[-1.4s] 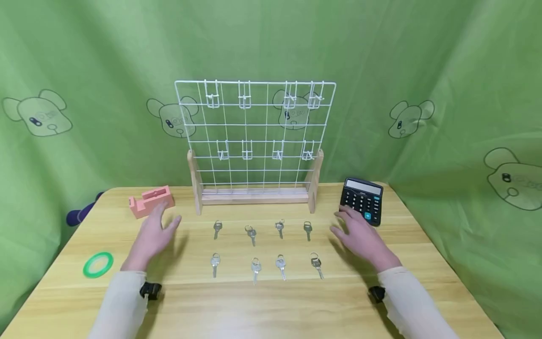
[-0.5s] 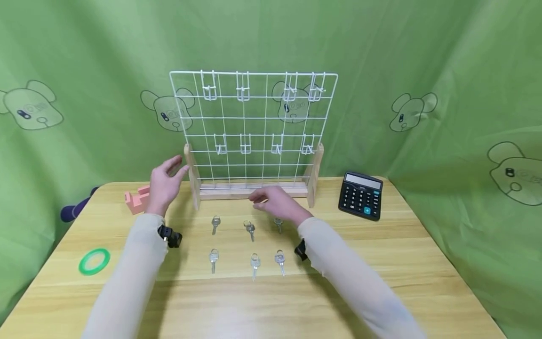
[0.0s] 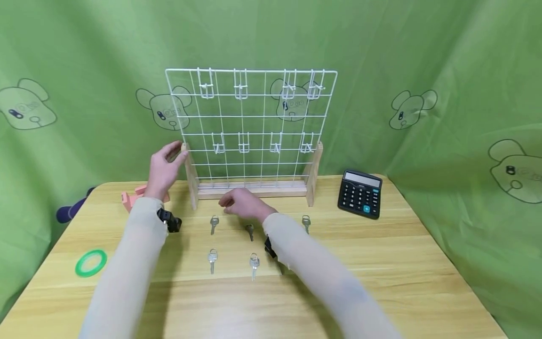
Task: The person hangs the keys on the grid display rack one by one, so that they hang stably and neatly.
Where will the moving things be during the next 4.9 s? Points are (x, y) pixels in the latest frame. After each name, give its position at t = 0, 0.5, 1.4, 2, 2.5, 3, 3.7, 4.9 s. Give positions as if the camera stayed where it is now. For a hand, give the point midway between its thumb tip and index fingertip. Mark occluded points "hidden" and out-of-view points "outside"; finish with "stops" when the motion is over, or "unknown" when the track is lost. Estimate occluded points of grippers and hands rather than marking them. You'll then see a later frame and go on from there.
metal key with ring: (213, 223) (213, 223) (213, 223) (214, 217) (217, 205) (215, 201) (216, 180) (214, 145)
right hand: (237, 207) (229, 212) (233, 213) (230, 208) (229, 201) (228, 191) (229, 168) (224, 132)

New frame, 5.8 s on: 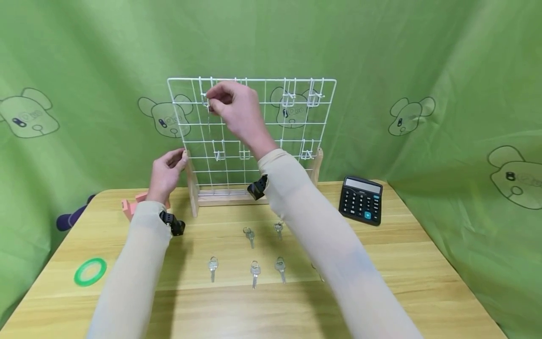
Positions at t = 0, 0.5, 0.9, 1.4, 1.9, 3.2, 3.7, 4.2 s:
right hand: (223, 102) (222, 99) (227, 112) (239, 155) (253, 185) (260, 224) stops

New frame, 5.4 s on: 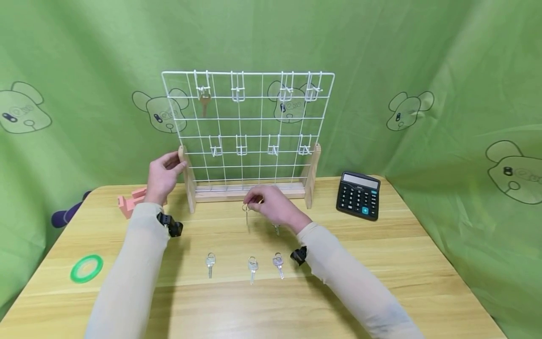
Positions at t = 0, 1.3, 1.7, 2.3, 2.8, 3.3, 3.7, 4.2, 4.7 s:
metal key with ring: (246, 217) (246, 183) (244, 169) (245, 148) (244, 134) (242, 118) (243, 104) (240, 99) (238, 103)
right hand: (261, 205) (260, 171) (259, 159) (258, 137) (257, 122) (256, 108) (258, 94) (256, 87) (254, 95)

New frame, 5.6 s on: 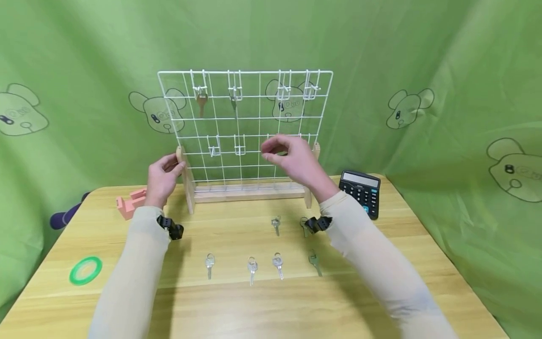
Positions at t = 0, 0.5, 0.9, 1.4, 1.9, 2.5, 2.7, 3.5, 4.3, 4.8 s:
metal key with ring: (276, 224) (276, 224) (276, 224) (276, 224) (276, 224) (276, 224) (276, 223) (276, 219) (275, 207) (276, 196)
right hand: (276, 153) (286, 180) (294, 193) (296, 209) (292, 214) (290, 216) (291, 216) (289, 211) (288, 198) (290, 188)

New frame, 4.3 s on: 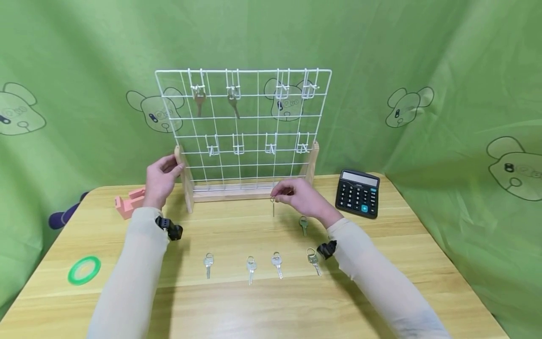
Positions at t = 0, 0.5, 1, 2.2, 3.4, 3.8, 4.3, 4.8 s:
metal key with ring: (274, 206) (275, 196) (273, 187) (275, 161) (286, 113) (288, 105) stops
right hand: (287, 197) (289, 187) (287, 177) (291, 150) (302, 103) (303, 95) stops

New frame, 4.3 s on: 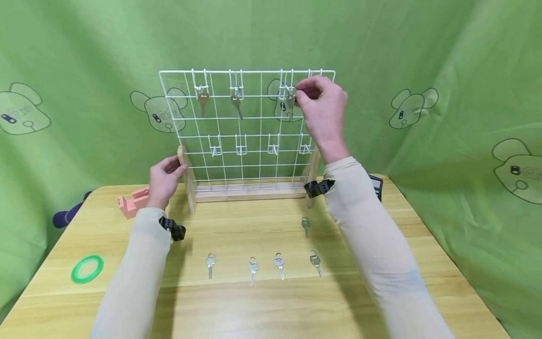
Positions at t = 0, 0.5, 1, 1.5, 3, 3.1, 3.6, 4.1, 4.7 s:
right hand: (309, 91) (309, 93) (311, 100) (315, 131) (320, 202) (320, 205) (321, 213) stops

